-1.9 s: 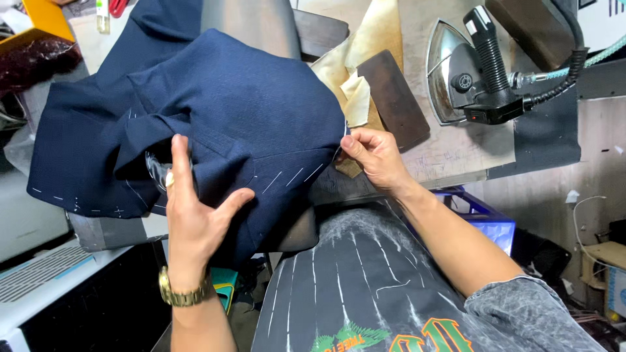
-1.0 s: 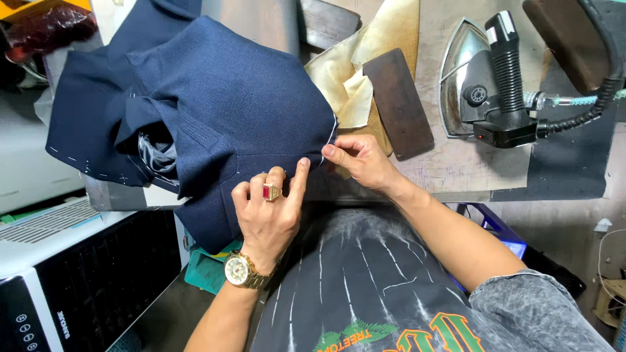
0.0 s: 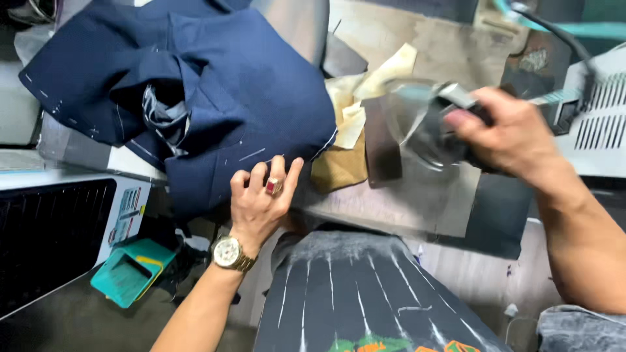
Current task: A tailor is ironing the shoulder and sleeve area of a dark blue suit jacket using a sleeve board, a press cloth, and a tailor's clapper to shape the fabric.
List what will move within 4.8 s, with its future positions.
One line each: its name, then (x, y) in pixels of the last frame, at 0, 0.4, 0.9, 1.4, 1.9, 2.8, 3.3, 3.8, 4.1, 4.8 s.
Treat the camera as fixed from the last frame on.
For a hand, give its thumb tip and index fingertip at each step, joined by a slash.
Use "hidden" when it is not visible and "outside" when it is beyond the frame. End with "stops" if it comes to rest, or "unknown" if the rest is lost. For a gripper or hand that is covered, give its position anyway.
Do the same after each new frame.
dark blue suit jacket: (196, 98) (197, 93) (210, 85) (199, 91) (185, 94) (168, 97) (175, 101) (183, 99) (193, 81) (181, 73)
steam iron: (440, 127) (337, 114) (414, 111) (461, 150) stops
dark wooden tailor's clapper: (381, 142) (381, 142) (381, 142) (381, 142) (293, 118) (265, 92) (233, 89) (345, 70) (391, 146) (393, 155)
left hand: (283, 167)/(301, 159) (283, 172)/(299, 161) (284, 174)/(302, 161) (281, 175)/(298, 162) (287, 173)/(294, 165) (282, 174)/(287, 164) (275, 182)/(278, 198) (270, 173)/(283, 162) (161, 140)/(166, 129) (200, 130)/(205, 118)
right hand: (451, 116)/(457, 109) (342, 149)/(366, 108) (410, 113)/(433, 99) (377, 137)/(399, 117) (304, 157)/(302, 126) (280, 129)/(277, 107) (241, 121)/(236, 98) (334, 104)/(341, 81) (379, 167)/(388, 151) (343, 104)/(337, 116)

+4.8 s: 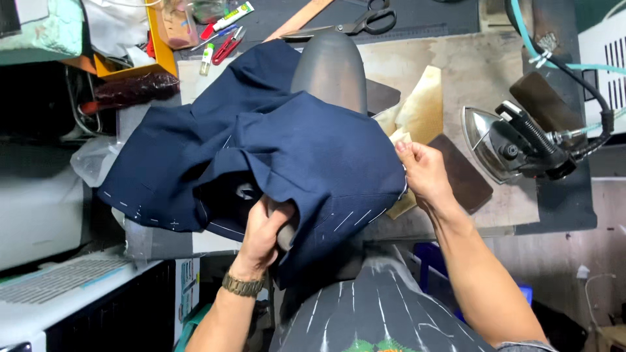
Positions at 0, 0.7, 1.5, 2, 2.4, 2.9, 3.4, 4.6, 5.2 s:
dark blue suit jacket: (274, 161) (265, 165) (212, 173) (293, 182) (297, 174) (305, 172) (283, 186) (234, 145) (234, 145)
scorched tan press cloth: (416, 122) (416, 122) (416, 122) (416, 122) (416, 122) (416, 122) (416, 122) (413, 137) (406, 143)
grey padded tailor's ham: (286, 233) (238, 228) (171, 276) (258, 170) (294, 150) (281, 150) stops
left hand: (293, 203)/(290, 190) (238, 233)/(235, 217) (141, 244)/(142, 229) (265, 147)/(281, 134) (298, 135)/(302, 128) (320, 180)/(318, 171) (280, 176)/(276, 188) (340, 166)/(338, 146) (425, 190)/(396, 165)
right hand: (401, 140)/(397, 151) (376, 138)/(381, 132) (309, 229)/(312, 210) (273, 335)/(287, 308) (352, 209)/(350, 216) (296, 86)/(312, 88) (262, 59)/(260, 39) (413, 149)/(413, 167) (404, 136)/(392, 118)

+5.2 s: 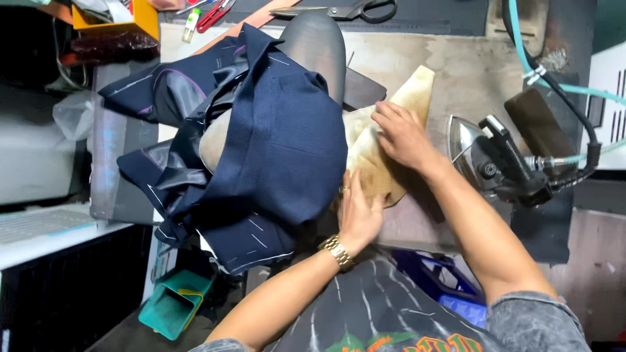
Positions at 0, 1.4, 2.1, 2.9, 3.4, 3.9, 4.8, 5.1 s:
steam iron: (494, 163) (494, 163) (504, 169) (289, 124) (277, 166) (315, 155) (376, 136) (490, 137)
scorched tan press cloth: (381, 147) (312, 142) (295, 159) stops
grey padded tailor's ham: (215, 142) (215, 142) (206, 139) (198, 137) (199, 136) (199, 144) (216, 139) (217, 141)
left hand: (384, 199)/(361, 168) (252, 195)/(253, 175) (211, 152)/(218, 138) (215, 183)/(220, 133) (218, 183)/(222, 136) (215, 185)/(220, 135) (220, 180)/(232, 140) (221, 181)/(234, 142)
right hand: (381, 140)/(371, 118) (416, 75)/(430, 43) (499, 140)/(509, 154) (253, 52)/(299, 72) (249, 114)/(288, 136) unknown

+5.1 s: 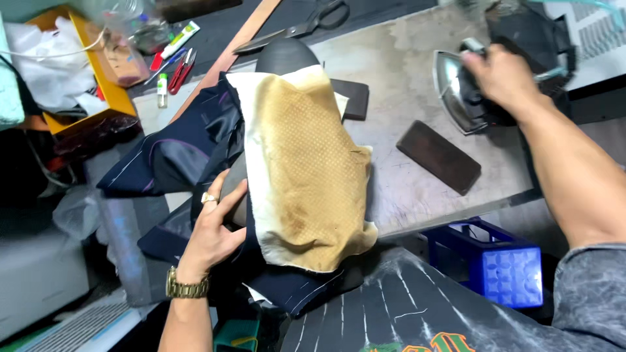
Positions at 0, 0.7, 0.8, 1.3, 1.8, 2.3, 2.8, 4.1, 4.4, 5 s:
dark blue suit jacket: (196, 161) (196, 161) (196, 161) (196, 161) (196, 161) (196, 161) (196, 161) (265, 187) (280, 195) (264, 193)
dark wooden tailor's clapper: (438, 157) (326, 162) (286, 174) (264, 135) (263, 108) (270, 153) (389, 140) (449, 152) stops
grey padded tailor's ham: (235, 191) (234, 185) (232, 182) (228, 187) (224, 188) (228, 189) (234, 190) (246, 181) (248, 198) (210, 231)
left hand: (247, 225)/(247, 185) (249, 228)/(241, 182) (247, 228)/(239, 182) (242, 227)/(234, 181) (241, 231)/(229, 181) (243, 231)/(229, 181) (249, 226)/(244, 178) (245, 177)/(249, 172) (242, 206)/(239, 185) (185, 235)/(193, 215)
right hand: (466, 56)/(485, 59) (310, 173)/(326, 150) (264, 184)/(281, 165) (244, 144)/(262, 133) (241, 120)/(256, 104) (244, 164)/(259, 148) (368, 132)/(380, 109) (374, 211)/(372, 210) (348, 243)/(350, 252) (347, 334)/(366, 346)

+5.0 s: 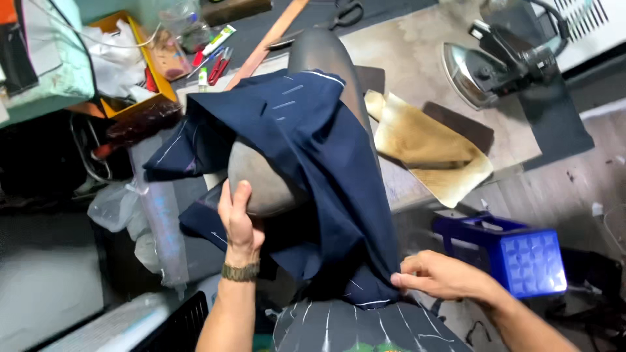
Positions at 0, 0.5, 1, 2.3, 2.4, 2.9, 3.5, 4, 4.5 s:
dark blue suit jacket: (298, 166) (306, 161) (335, 153) (319, 181) (322, 181) (319, 169) (326, 173) (329, 166) (328, 169)
grey padded tailor's ham: (262, 184) (285, 213) (298, 152) (310, 161) stops
left hand: (243, 183)/(246, 172) (251, 208)/(250, 186) (274, 150)/(277, 138) (324, 196)/(326, 205) (320, 194)/(322, 203) (326, 206)/(310, 207) (372, 103)/(386, 88) (357, 116)/(365, 98) (357, 117)/(365, 99)
right hand: (392, 275)/(410, 287) (348, 99)/(355, 108) (329, 248)/(356, 268) (321, 68)/(326, 64) (313, 83)/(314, 82) (379, 97)/(384, 106) (367, 97)/(371, 109) (416, 119)/(415, 126) (428, 145)/(430, 144)

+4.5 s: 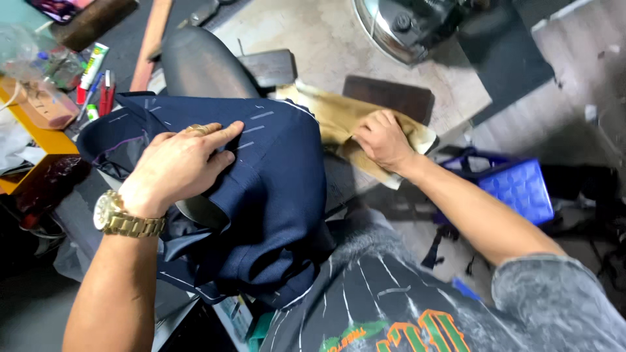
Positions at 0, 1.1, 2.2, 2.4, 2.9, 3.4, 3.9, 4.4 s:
dark blue suit jacket: (249, 191) (192, 235) (202, 229) (197, 231) (208, 235) (217, 233) (215, 234) (213, 221)
steam iron: (406, 22) (406, 22) (418, 27) (335, 121) (284, 179) (258, 135) (284, 182) (315, 130)
scorched tan press cloth: (357, 132) (253, 176) (273, 170) stops
left hand: (232, 155)/(243, 124) (221, 162)/(223, 158) (220, 158)/(225, 149) (222, 159)/(225, 149) (213, 164)/(214, 162) (202, 158)/(206, 158) (205, 157)/(208, 163) (211, 162)/(214, 157)
right hand: (356, 133)/(358, 131) (227, 237)/(208, 217) outside (305, 74)/(342, 87) (245, 159)/(286, 149) (187, 100)/(237, 86) (254, 153)/(300, 144) (294, 94)/(328, 87)

